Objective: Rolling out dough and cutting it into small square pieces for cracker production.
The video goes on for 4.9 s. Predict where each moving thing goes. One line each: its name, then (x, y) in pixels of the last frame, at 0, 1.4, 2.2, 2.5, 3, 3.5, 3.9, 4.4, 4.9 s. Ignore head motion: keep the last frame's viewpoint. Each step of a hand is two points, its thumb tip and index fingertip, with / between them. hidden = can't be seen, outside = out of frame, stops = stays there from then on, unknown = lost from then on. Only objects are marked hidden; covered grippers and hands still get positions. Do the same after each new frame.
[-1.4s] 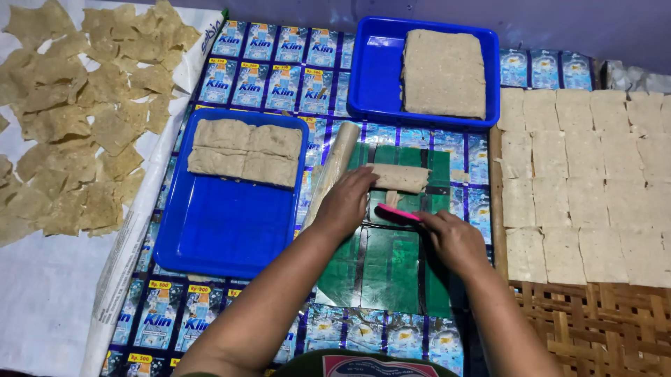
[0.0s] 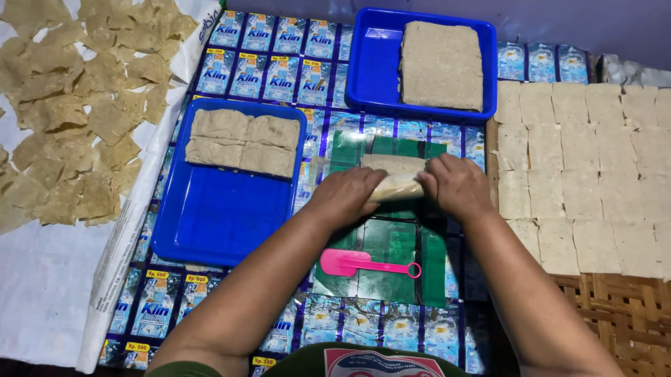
wooden rolling pin: (396, 186) (391, 169) (388, 198) (386, 203) (379, 179) (378, 172) (376, 181) (324, 145) (332, 156)
pink plastic spatula: (369, 265) (369, 265) (369, 265) (369, 265) (369, 265) (369, 265) (369, 265) (358, 272) (417, 218)
left hand: (375, 208)/(382, 175) (358, 144)/(352, 115) (354, 205)/(348, 178) (355, 212)/(346, 184) (353, 151)/(344, 124) (346, 150)/(340, 117) (357, 193)/(348, 164) (330, 195)/(304, 182) (344, 217)/(330, 189)
right hand: (416, 177)/(431, 175) (419, 149)/(423, 123) (411, 203)/(433, 174) (407, 213)/(431, 182) (399, 152)/(411, 126) (395, 145)/(415, 116) (400, 185)/(414, 153) (366, 281)/(372, 271) (425, 231)/(431, 230)

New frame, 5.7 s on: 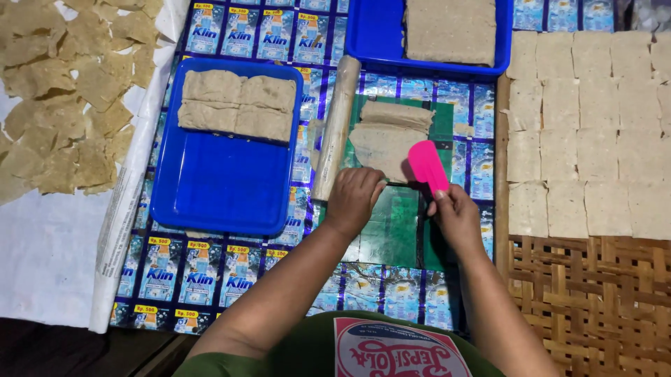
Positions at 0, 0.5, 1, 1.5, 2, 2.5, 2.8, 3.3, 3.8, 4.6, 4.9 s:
wooden rolling pin: (335, 128) (332, 118) (372, 170) (383, 156) (385, 171) (381, 132) (380, 119) (381, 148) (381, 156) (380, 133) (382, 153)
pink plastic spatula: (437, 183) (388, 250) (372, 233) stops
left hand: (385, 185)/(381, 179) (346, 164)/(342, 125) (340, 181)/(352, 155) (365, 135)/(358, 111) (364, 170)/(365, 138) (349, 104)/(342, 72) (348, 76)/(332, 39) (351, 139)/(343, 115) (350, 159)/(341, 128) (359, 109)/(346, 77) (355, 161)/(346, 128)
right hand: (433, 195)/(429, 201) (396, 254)/(390, 234) (435, 155)/(439, 128) (406, 135)/(416, 112) (411, 173)/(434, 144) (411, 98)/(425, 68) (408, 71)/(432, 39) (409, 140)/(432, 116) (409, 163)/(435, 132) (403, 108)/(420, 78) (403, 170)/(426, 136)

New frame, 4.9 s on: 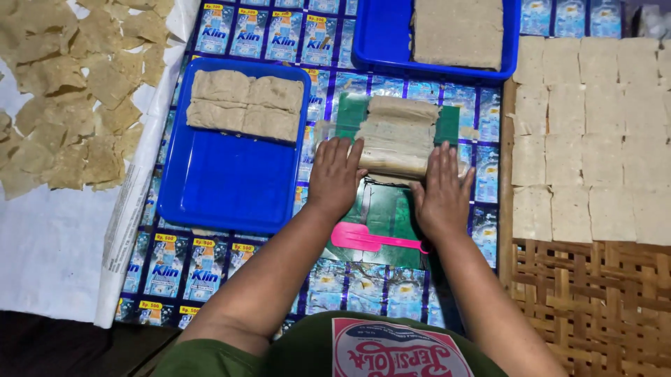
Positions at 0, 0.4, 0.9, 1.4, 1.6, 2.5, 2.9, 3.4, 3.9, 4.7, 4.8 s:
wooden rolling pin: (393, 163) (351, 148) (336, 168) (338, 165) (339, 163) (334, 166) (328, 165) (326, 162) (329, 163) stops
pink plastic spatula: (380, 241) (368, 262) (440, 215) (436, 191) (438, 178) (406, 195) (381, 207) (378, 184) (390, 153) (483, 147) (478, 147)
left hand: (366, 171)/(358, 139) (347, 194)/(319, 175) (343, 228)/(341, 199) (345, 224)/(342, 196) (345, 223)/(342, 195) (342, 228)/(338, 199) (338, 228)/(333, 198) (335, 226)/(332, 196) (338, 227)/(334, 198) stops
right hand: (415, 182)/(440, 148) (372, 280)/(368, 258) (435, 229)/(446, 229) (432, 205)/(443, 207) (433, 190)/(444, 190) (404, 200)/(406, 202) (373, 216)/(386, 217) (368, 196)/(379, 196) (384, 162)/(394, 160) (469, 152)/(472, 152) (466, 153)/(467, 152)

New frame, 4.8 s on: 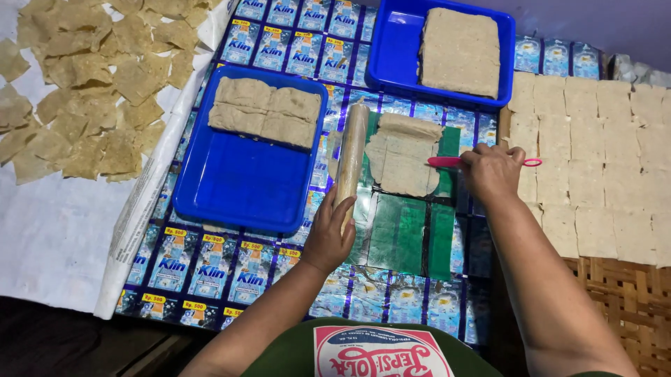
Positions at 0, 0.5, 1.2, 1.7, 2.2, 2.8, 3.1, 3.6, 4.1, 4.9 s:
pink plastic spatula: (474, 162) (433, 152) (479, 192) (445, 187) (417, 193) (459, 193) (456, 201) (462, 226) (470, 186) (460, 182)
right hand: (464, 166)/(465, 165) (423, 156)/(425, 155) (467, 194)/(469, 194) (433, 190)/(438, 190) (408, 193)/(409, 189) (448, 194)/(453, 192) (447, 203)/(447, 199) (452, 223)/(443, 210) (467, 187)/(468, 174) (458, 175)/(452, 166)

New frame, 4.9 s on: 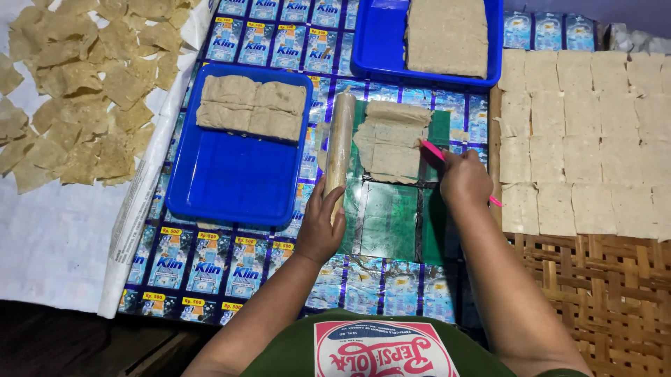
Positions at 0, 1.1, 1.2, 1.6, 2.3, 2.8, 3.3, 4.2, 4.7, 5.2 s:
pink plastic spatula: (453, 168) (454, 183) (453, 184) (457, 159) (443, 188) (482, 193) (482, 193) (482, 193) (482, 193) (487, 196)
small cut dough square: (395, 161) (400, 158) (403, 158) (400, 146) (385, 126) (475, 213) outside outside outside outside
left hand: (341, 211)/(342, 186) (395, 171)/(390, 146) (411, 182)/(398, 147) (410, 147)/(403, 146) (387, 133)/(386, 129) (449, 196)/(446, 193) (544, 279)/(554, 243) (553, 285)/(558, 258) (549, 287)/(553, 261) (518, 266)/(521, 259)
right hand: (452, 160)/(445, 152) (439, 178)/(433, 172) (433, 180)/(438, 179) (430, 150)/(447, 154) (428, 192)/(426, 171) (516, 202)/(472, 193) outside outside outside (547, 199)/(549, 203)

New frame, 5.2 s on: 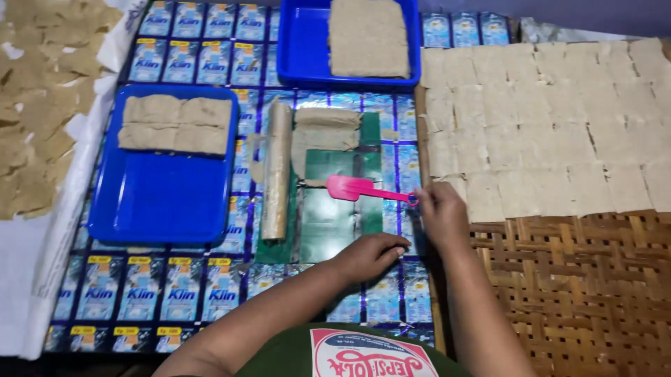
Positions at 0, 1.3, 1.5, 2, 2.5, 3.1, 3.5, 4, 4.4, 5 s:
wooden rolling pin: (276, 170) (261, 167) (260, 167) (258, 162) (259, 165) (261, 161) (258, 163) (259, 162) stops
pink plastic spatula: (372, 192) (352, 145) (324, 182) (346, 145) (375, 123) (353, 156) (325, 162) (349, 162) (365, 154) (393, 198)
piece of beige dough: (325, 131) (320, 133) (320, 134) (331, 130) (335, 143) (330, 146) (329, 148) (326, 145) stops
left hand: (400, 253)/(407, 247) (274, 220)/(272, 198) (273, 219)/(271, 198) (274, 217)/(268, 193) (279, 212)/(272, 184) (269, 206)/(271, 181) (266, 207)/(268, 178) (268, 208)/(268, 178) (268, 206)/(257, 177) (244, 218)/(223, 180)
right hand: (421, 189)/(424, 193) (355, 146)/(354, 143) (329, 192)/(326, 176) (358, 148)/(349, 136) (380, 124)/(376, 117) (365, 164)/(337, 154) (336, 176)/(315, 154) (359, 182)/(342, 157) (367, 176)/(355, 152) (397, 201)/(396, 186)

